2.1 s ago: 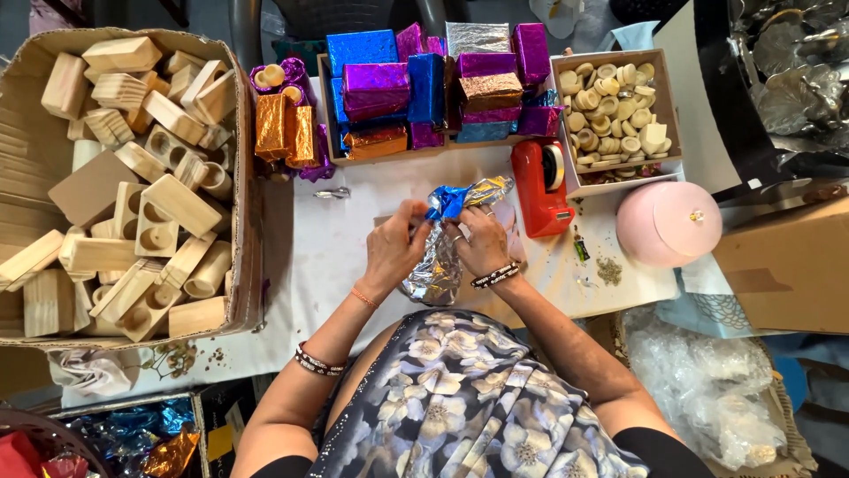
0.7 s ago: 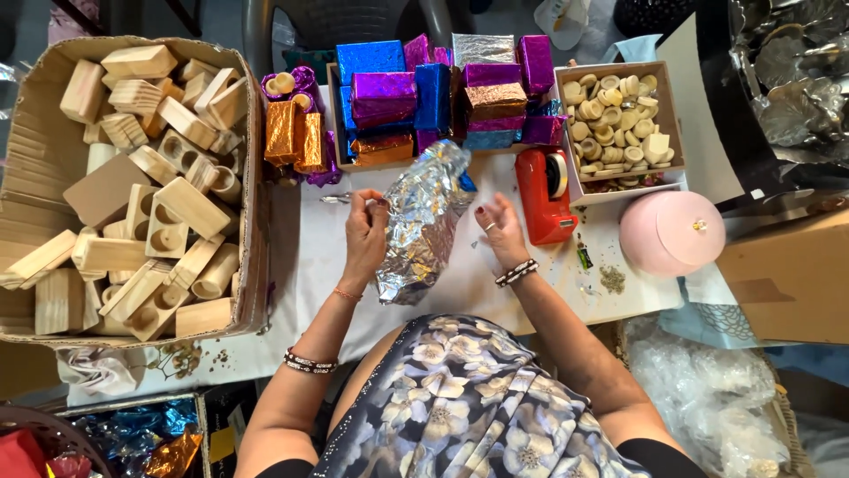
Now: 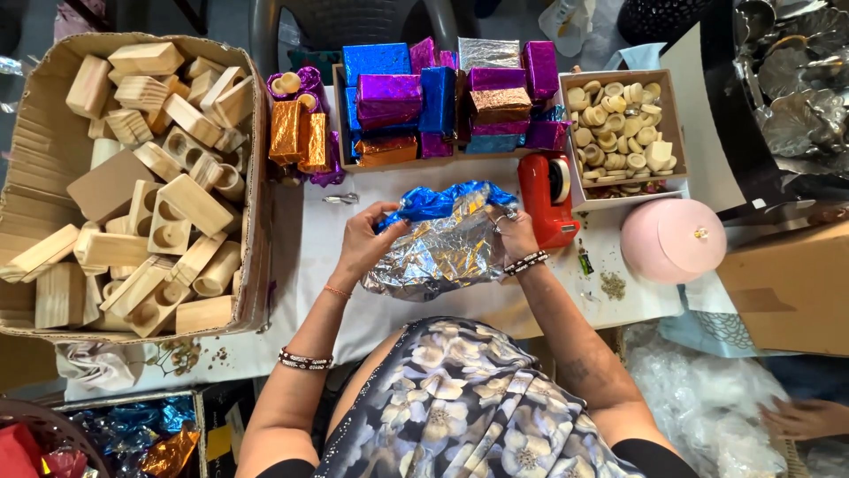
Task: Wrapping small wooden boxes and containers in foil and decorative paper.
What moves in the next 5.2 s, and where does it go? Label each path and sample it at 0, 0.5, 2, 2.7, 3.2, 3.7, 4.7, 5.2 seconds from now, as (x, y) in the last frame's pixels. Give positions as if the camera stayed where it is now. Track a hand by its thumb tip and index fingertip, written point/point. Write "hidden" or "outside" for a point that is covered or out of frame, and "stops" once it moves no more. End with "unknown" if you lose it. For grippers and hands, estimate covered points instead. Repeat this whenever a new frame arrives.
blue and silver foil sheet: (438, 243) (434, 232) (429, 255) (429, 257) (429, 271) (432, 260) (428, 270) (428, 256)
left hand: (404, 222)/(401, 207) (431, 238)/(422, 219) (428, 237)/(425, 230) (421, 234)/(423, 232) (430, 239)/(427, 234) (429, 236)/(430, 231) stops
right hand: (489, 208)/(487, 206) (463, 229)/(463, 210) (460, 247)/(458, 233) (458, 255)/(454, 244) (451, 251)/(452, 242) (455, 252)/(451, 243) (469, 246)/(455, 237) (464, 238)/(460, 227)

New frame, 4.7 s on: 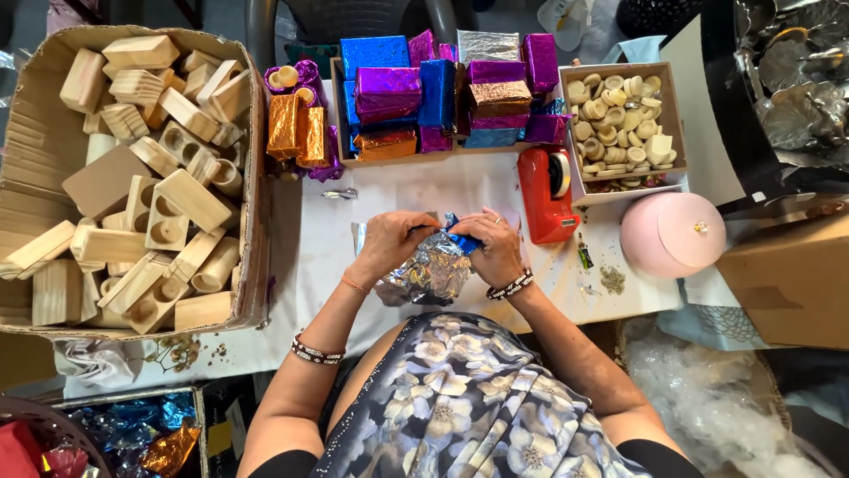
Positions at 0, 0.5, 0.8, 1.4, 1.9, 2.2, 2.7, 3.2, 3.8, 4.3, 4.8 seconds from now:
blue and silver foil sheet: (427, 266) (427, 252) (425, 260) (422, 268) (416, 251) (416, 243) (428, 237) (431, 207) (465, 239) (450, 251) (442, 245)
left hand: (433, 230)/(433, 226) (433, 236)/(433, 223) (432, 233)/(428, 225) (424, 216)/(420, 221) (401, 199)/(401, 211) (393, 197)/(395, 205) (404, 232)/(408, 232) (394, 208)/(403, 208) (426, 274)/(422, 212) (426, 220)/(429, 194) (405, 216)/(392, 162)
right hand: (468, 242)/(454, 232) (463, 233)/(459, 223) (459, 232)/(458, 220) (458, 232)/(452, 220) (462, 226)/(455, 219) (483, 201)/(485, 195) (502, 169)/(500, 159) (474, 205)/(483, 187) (491, 184)/(489, 184) (476, 188)/(477, 198) (474, 193)/(478, 204)

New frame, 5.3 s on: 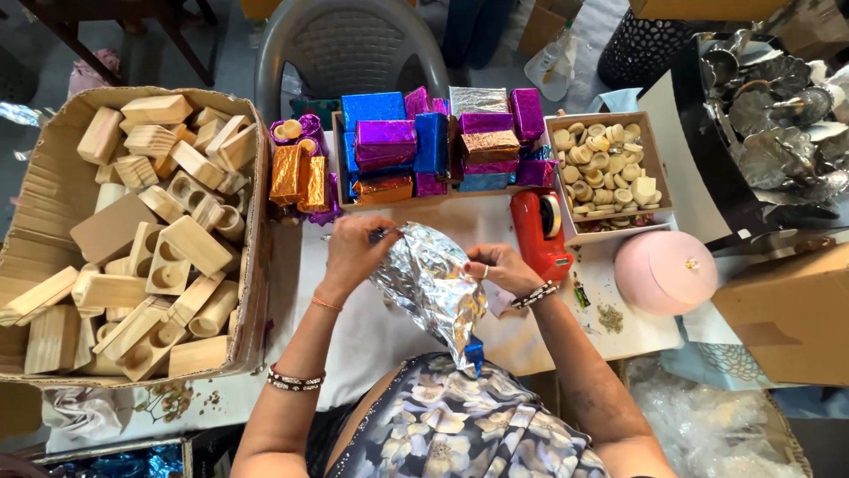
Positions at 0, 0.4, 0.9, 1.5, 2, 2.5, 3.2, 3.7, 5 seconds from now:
blue and silver foil sheet: (431, 283) (429, 283) (429, 275) (432, 270) (453, 273) (387, 267) (341, 296) (371, 305) (385, 283)
flat brown wooden box: hidden hidden hidden hidden (412, 267) (411, 272) (410, 279) (458, 269) (478, 264)
left hand: (399, 236)/(390, 228) (393, 235)/(382, 227) (368, 216)/(362, 219) (347, 218)/(343, 238) (386, 283)/(394, 250) (331, 273)/(329, 273) (306, 297)/(306, 292) (319, 313)/(310, 310) (389, 320)/(390, 297)
right hand: (467, 264)/(463, 264) (463, 274)/(455, 273) (497, 244)/(500, 247) (522, 224)/(519, 225) (516, 226)/(515, 233) (489, 273)/(490, 252) (426, 301)/(422, 252) (461, 295)/(467, 255) (419, 321)/(414, 287)

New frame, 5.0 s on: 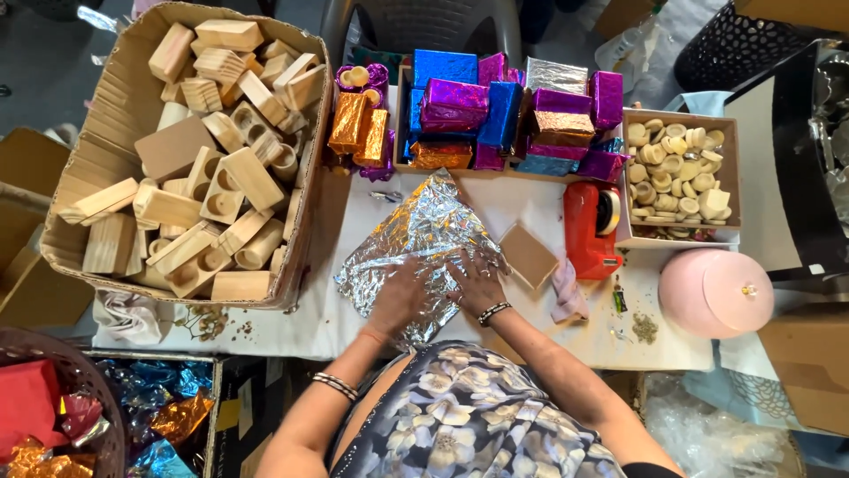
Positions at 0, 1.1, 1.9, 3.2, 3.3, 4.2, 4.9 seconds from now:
blue and silver foil sheet: (421, 252) (411, 262) (417, 254) (433, 247) (433, 247) (440, 237) (440, 226)
left hand: (421, 290)/(425, 267) (351, 259)/(349, 258) (424, 303)/(422, 271) (431, 294)/(425, 262) (420, 296)/(416, 264) (440, 232)/(446, 208) (440, 305)/(441, 272)
right hand: (448, 296)/(448, 262) (448, 298)/(449, 262) (464, 282)/(467, 256) (447, 307)/(448, 267) stops

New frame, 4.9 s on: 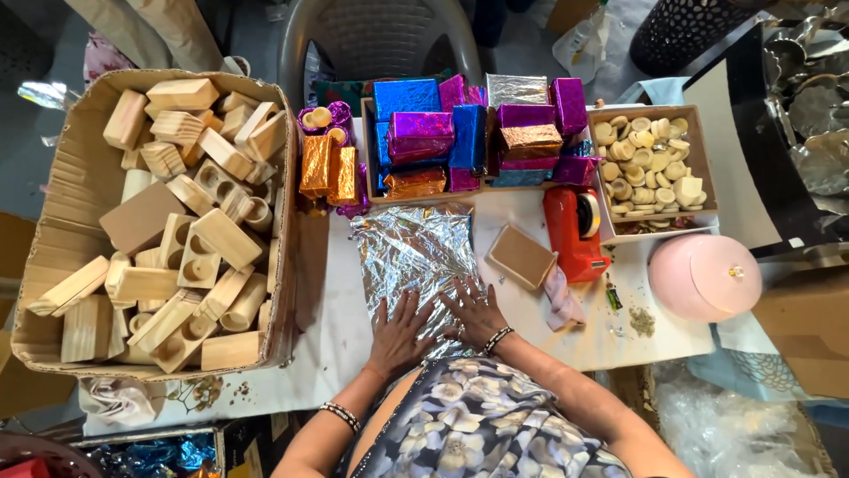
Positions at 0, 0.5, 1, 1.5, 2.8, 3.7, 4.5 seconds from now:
blue and silver foil sheet: (418, 275) (433, 290) (445, 317) (445, 317) (445, 317) (452, 319) (468, 324)
flat brown wooden box: (520, 256) (520, 256) (513, 253) (460, 271) (444, 278) (445, 277) (452, 276)
left hand: (434, 333)/(430, 298) (435, 341)/(427, 303) (434, 343)/(444, 310) (451, 347)/(455, 320) (421, 272)/(417, 274) (426, 245)/(425, 215) (438, 270)/(436, 270)
right hand: (444, 335)/(440, 293) (482, 291)/(488, 258) (511, 286)/(524, 239) (466, 301)/(474, 258) (465, 274)/(461, 264) (459, 299)/(459, 271) (461, 300)/(456, 272)

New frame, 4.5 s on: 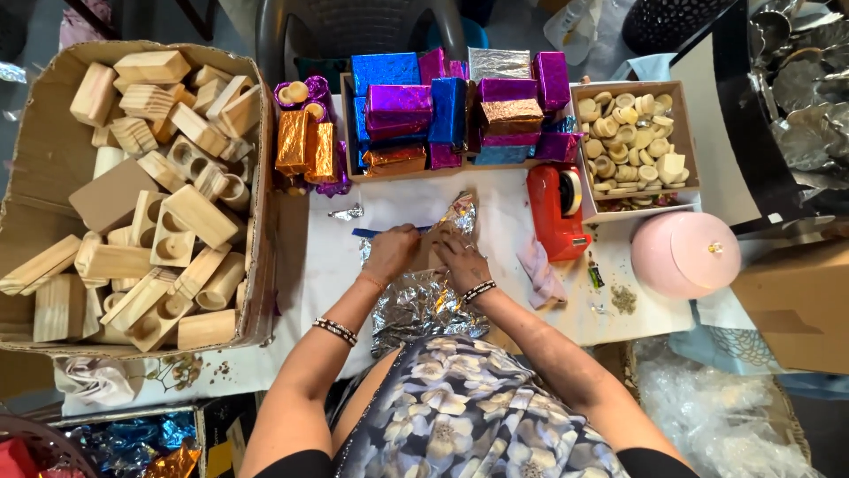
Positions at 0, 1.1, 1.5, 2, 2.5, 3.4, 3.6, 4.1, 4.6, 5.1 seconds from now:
left hand: (416, 243)/(414, 243) (416, 251)/(421, 240) (414, 236)/(420, 228) (415, 257)/(422, 253) (410, 280)/(423, 263) stops
right hand: (440, 274)/(435, 245) (431, 279)/(432, 263) (431, 274)/(422, 253) (431, 273)/(435, 256) (471, 240)/(456, 222) (490, 237)/(489, 216) (483, 245)/(478, 212) (496, 236)/(491, 229) (483, 241)/(478, 227) (463, 246)/(458, 235)

